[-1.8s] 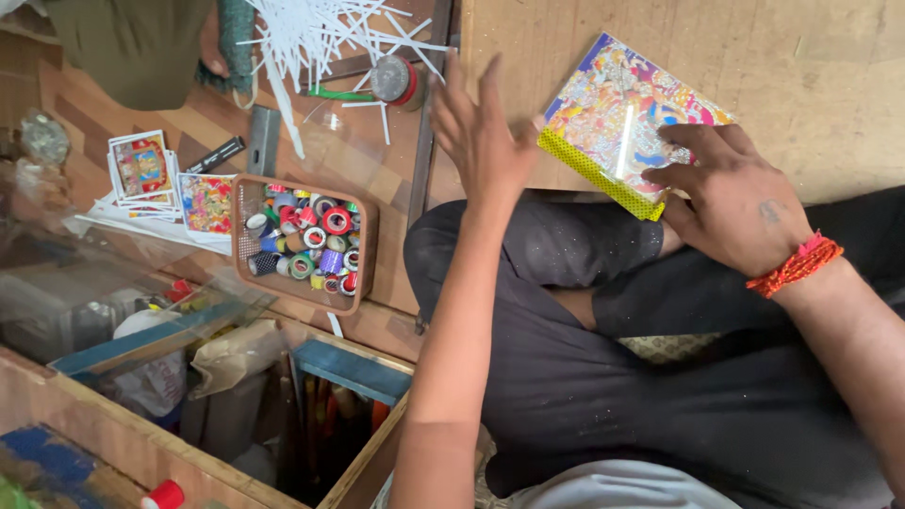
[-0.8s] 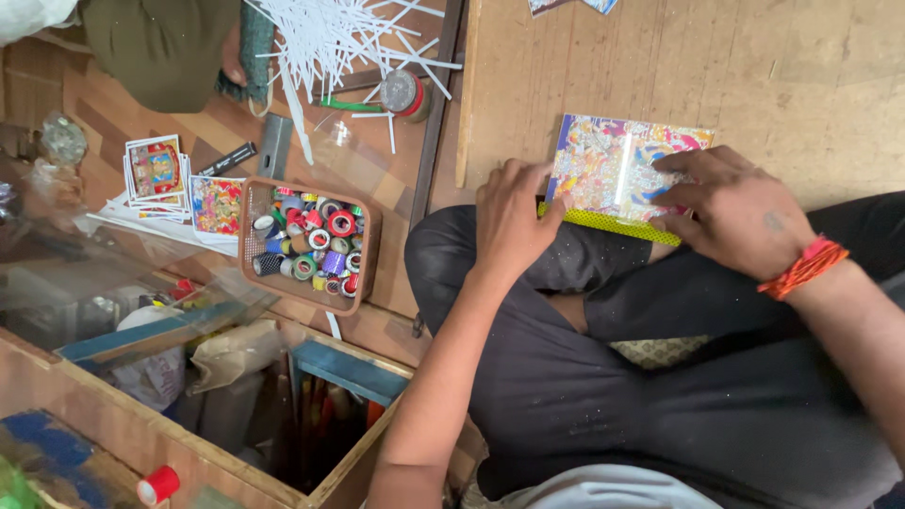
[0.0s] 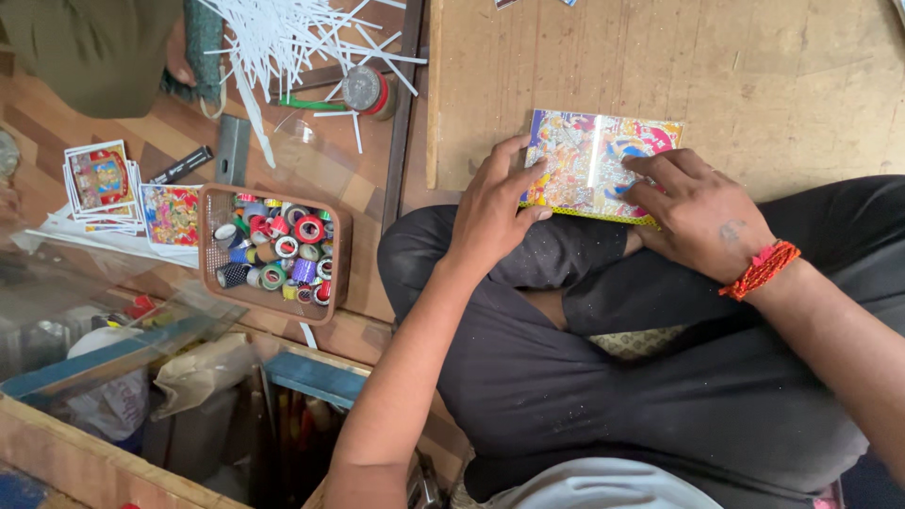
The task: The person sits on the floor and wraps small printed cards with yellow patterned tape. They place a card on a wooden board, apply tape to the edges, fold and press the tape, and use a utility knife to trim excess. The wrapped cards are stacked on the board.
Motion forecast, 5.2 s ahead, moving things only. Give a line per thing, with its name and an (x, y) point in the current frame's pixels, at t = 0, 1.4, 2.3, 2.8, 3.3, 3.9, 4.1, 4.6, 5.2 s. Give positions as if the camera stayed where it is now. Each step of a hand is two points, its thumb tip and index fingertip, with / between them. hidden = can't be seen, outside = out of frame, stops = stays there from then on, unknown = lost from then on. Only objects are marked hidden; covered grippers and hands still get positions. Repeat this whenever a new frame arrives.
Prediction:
colorful printed deity card: (604, 167) (606, 159) (609, 171) (623, 229) (630, 261) (627, 262) (635, 261) (637, 260) (676, 285)
yellow dotted tape roll: hidden hidden (676, 213) (705, 136) (600, 216) (549, 216) (559, 223) (560, 230) (559, 233)
left hand: (547, 217)/(544, 165) (523, 206)/(547, 163) (581, 150)/(575, 124) (591, 178)/(580, 149) (585, 199)/(568, 203) (553, 237)/(559, 181) (559, 252)/(571, 191) (589, 275)/(566, 194) (616, 270)/(553, 197)
right hand: (639, 230)/(626, 195) (624, 222)/(591, 155) (625, 202)/(612, 191) (637, 231)/(660, 206) (651, 283)/(656, 249) (656, 282)/(656, 246) (670, 278)/(669, 243) (672, 283)/(670, 249) (631, 284)/(625, 249)

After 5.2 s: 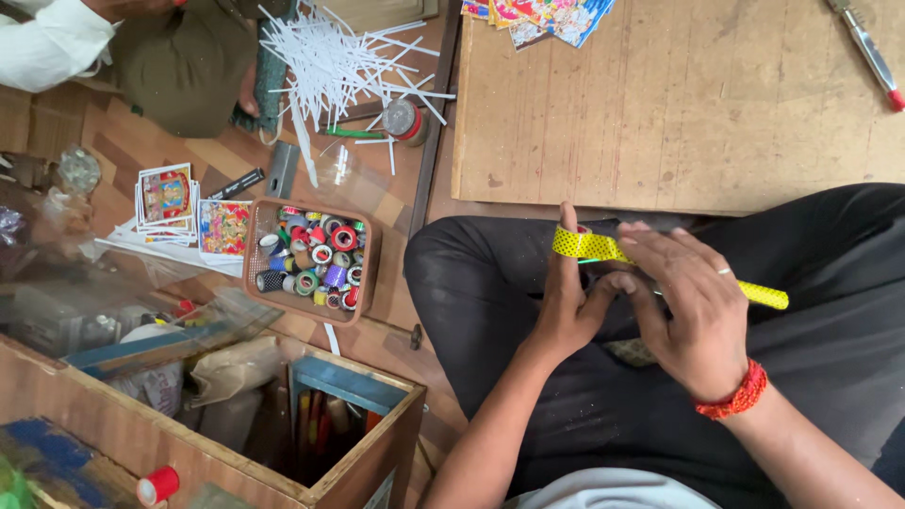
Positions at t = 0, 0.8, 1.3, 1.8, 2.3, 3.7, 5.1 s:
colorful printed deity card: (676, 283) (668, 280) (640, 282) (658, 299) (670, 299) (621, 231) (646, 232)
yellow dotted tape roll: (570, 243) (555, 241) (521, 227) (537, 231) (540, 237) (529, 161) (565, 155)
left hand: (623, 277)/(564, 211) (611, 272)/(548, 210) (587, 270)/(516, 196) (603, 283)/(536, 199) (609, 287)/(539, 202) (582, 179)/(534, 128) (612, 172)/(590, 137)
right hand: (633, 278)/(625, 243) (729, 295)/(721, 265) (747, 314)/(735, 290) (764, 339)/(788, 320) (772, 322)/(813, 343) (633, 252)/(645, 228) (677, 209)/(647, 158)

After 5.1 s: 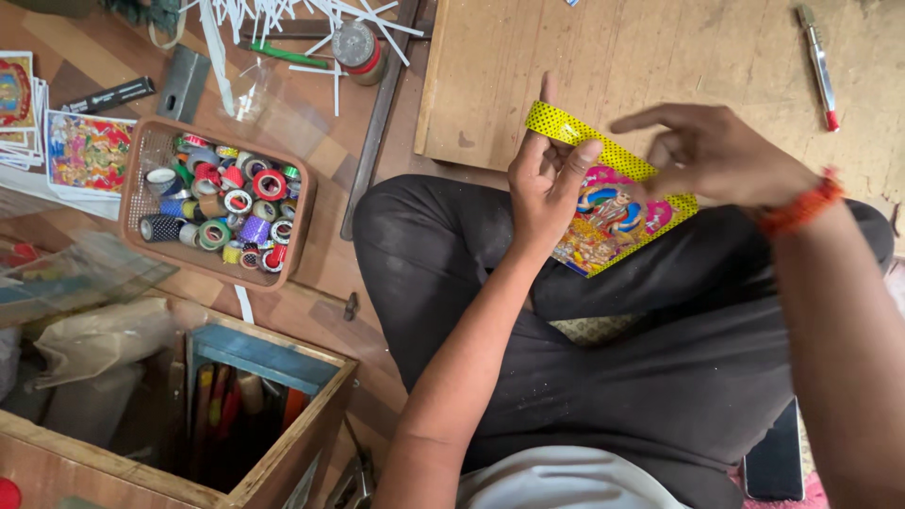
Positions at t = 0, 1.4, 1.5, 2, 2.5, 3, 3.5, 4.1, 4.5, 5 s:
colorful printed deity card: (611, 213) (587, 240) (589, 242) (604, 244) (600, 251) (599, 264) (600, 264) (600, 264) (605, 260) (604, 251)
yellow dotted tape roll: (544, 120) (497, 167) (494, 167) (500, 168) (501, 177) (492, 195) (495, 197) (498, 198) (498, 193) (499, 187)
thin clear glass sliver: hidden hidden hidden hidden (739, 104) (661, 246) (667, 248) (660, 234) (669, 163) (679, 83)
left hand: (591, 146)/(573, 105) (562, 187)/(501, 123) (562, 189)/(501, 125) (594, 217)/(493, 131) (589, 221)/(496, 140) (580, 237)/(490, 161) (581, 236)/(491, 159) (584, 238)/(495, 164) (588, 233)/(498, 161) (591, 226)/(493, 151)
right hand: (642, 193)/(619, 138) (627, 261)/(605, 217) (642, 274)/(626, 232) (750, 133)/(761, 93) (705, 116)/(716, 99) (668, 233)/(704, 216) (660, 238)/(713, 224) (623, 231)/(664, 202) (673, 135)/(702, 105) (619, 266)/(631, 246)

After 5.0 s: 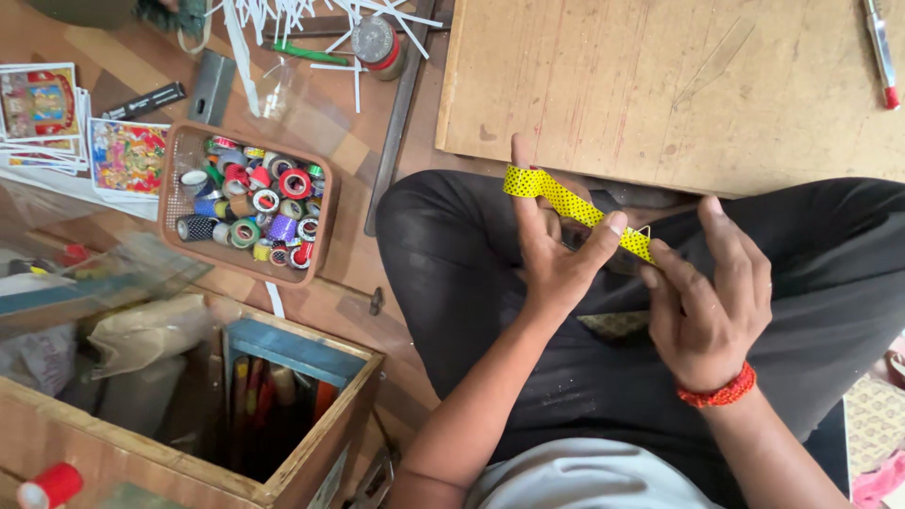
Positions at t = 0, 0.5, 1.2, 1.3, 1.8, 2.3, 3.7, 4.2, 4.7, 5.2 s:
colorful printed deity card: (633, 246) (631, 244) (617, 238) (618, 242) (633, 252) (645, 267) (654, 303) (638, 298) (647, 302) (654, 232)
yellow dotted tape roll: (522, 181) (516, 176) (523, 175) (523, 183) (549, 198) (548, 211) (552, 278) (538, 259) (543, 251) (644, 189)
left hand: (619, 220)/(516, 144) (614, 217)/(510, 136) (598, 220)/(525, 135) (594, 228)/(521, 142) (612, 247)/(543, 159) (617, 257)/(543, 167) (630, 321)/(584, 243) (616, 307)/(533, 211) (614, 302)/(539, 205) (659, 266)/(673, 179)
right hand: (649, 260)/(662, 240) (642, 268)/(652, 238) (633, 245)/(630, 216) (638, 255)/(638, 223) (635, 271)/(616, 220) (638, 268)/(654, 253) (667, 336)/(685, 307) (664, 317)/(685, 302) (658, 319)/(673, 299) (651, 272)/(682, 251)

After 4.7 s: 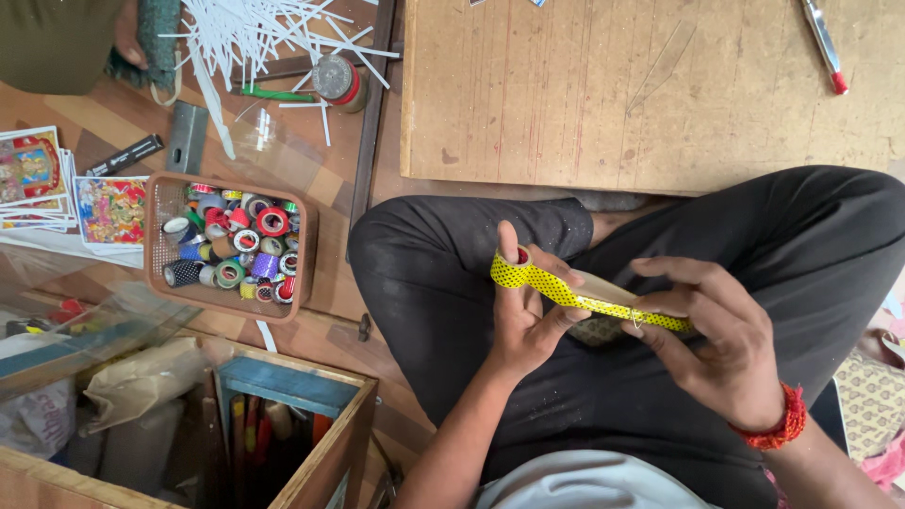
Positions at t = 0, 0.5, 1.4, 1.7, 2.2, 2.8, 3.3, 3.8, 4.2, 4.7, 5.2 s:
colorful printed deity card: (615, 308) (611, 241) (566, 216) (569, 215) (574, 215) (576, 212) (584, 209) (575, 216) (575, 220) (550, 232) (576, 235)
yellow dotted tape roll: (511, 267) (593, 201) (450, 142) (450, 144) (459, 147) (470, 142) (479, 138) (473, 140) (467, 146) (442, 185) (441, 187)
left hand: (585, 312)/(503, 222) (619, 274)/(618, 190) (501, 157)/(456, 112) (501, 158)/(455, 112) (507, 160)/(459, 116) (513, 153)/(467, 109) (524, 150)/(476, 103) (500, 151)/(472, 108) (523, 170)/(469, 111) (516, 199)/(443, 149) (496, 186)/(438, 149)
right hand: (628, 324)/(639, 304) (616, 279)/(642, 256) (609, 235)/(617, 211) (611, 235)/(616, 209) (616, 238)/(621, 213) (660, 202)/(650, 186) (669, 208)/(635, 171) (519, 169)/(517, 141) (574, 177)/(582, 173) (553, 210)/(558, 202) (531, 248)/(516, 195)

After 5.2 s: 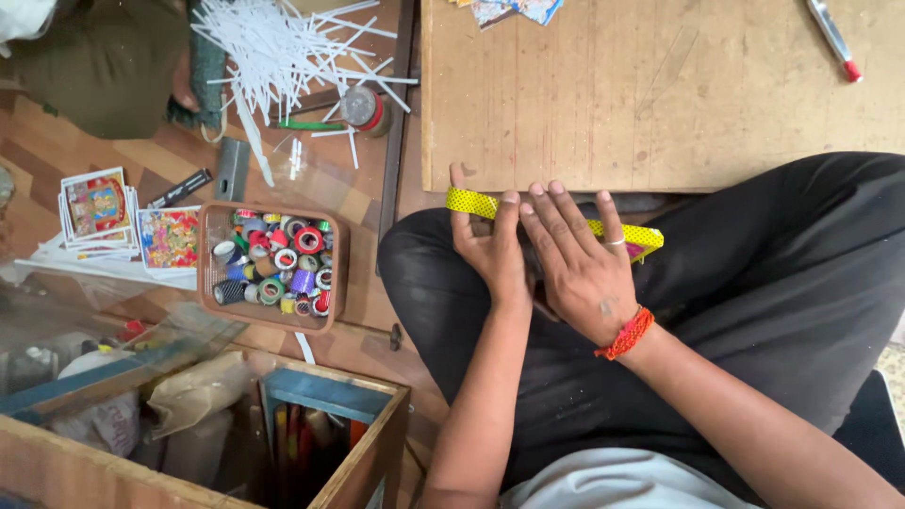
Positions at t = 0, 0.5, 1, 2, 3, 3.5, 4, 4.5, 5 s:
colorful printed deity card: (594, 238) (572, 236) (559, 229) (595, 233) (609, 208) (611, 210) (616, 210) (625, 206) (628, 209)
yellow dotted tape roll: (461, 199) (461, 202) (467, 206) (532, 162) (520, 137) (522, 146) (539, 147) (540, 143) (542, 133)
left hand: (513, 196)/(457, 165) (512, 196)/(456, 168) (518, 220)/(463, 179) (583, 210)/(538, 138) (569, 152)/(524, 105) (570, 157)/(525, 111) (577, 155)/(544, 118) (585, 153)/(543, 110) (581, 149)/(548, 101)
right hand: (550, 252)/(533, 202) (600, 265)/(602, 215) (541, 227)/(525, 199) (629, 253)/(645, 234) (646, 215)/(648, 193) (649, 219)/(649, 194) (698, 171)/(692, 167) (708, 199)/(684, 154) (621, 170)/(600, 131)

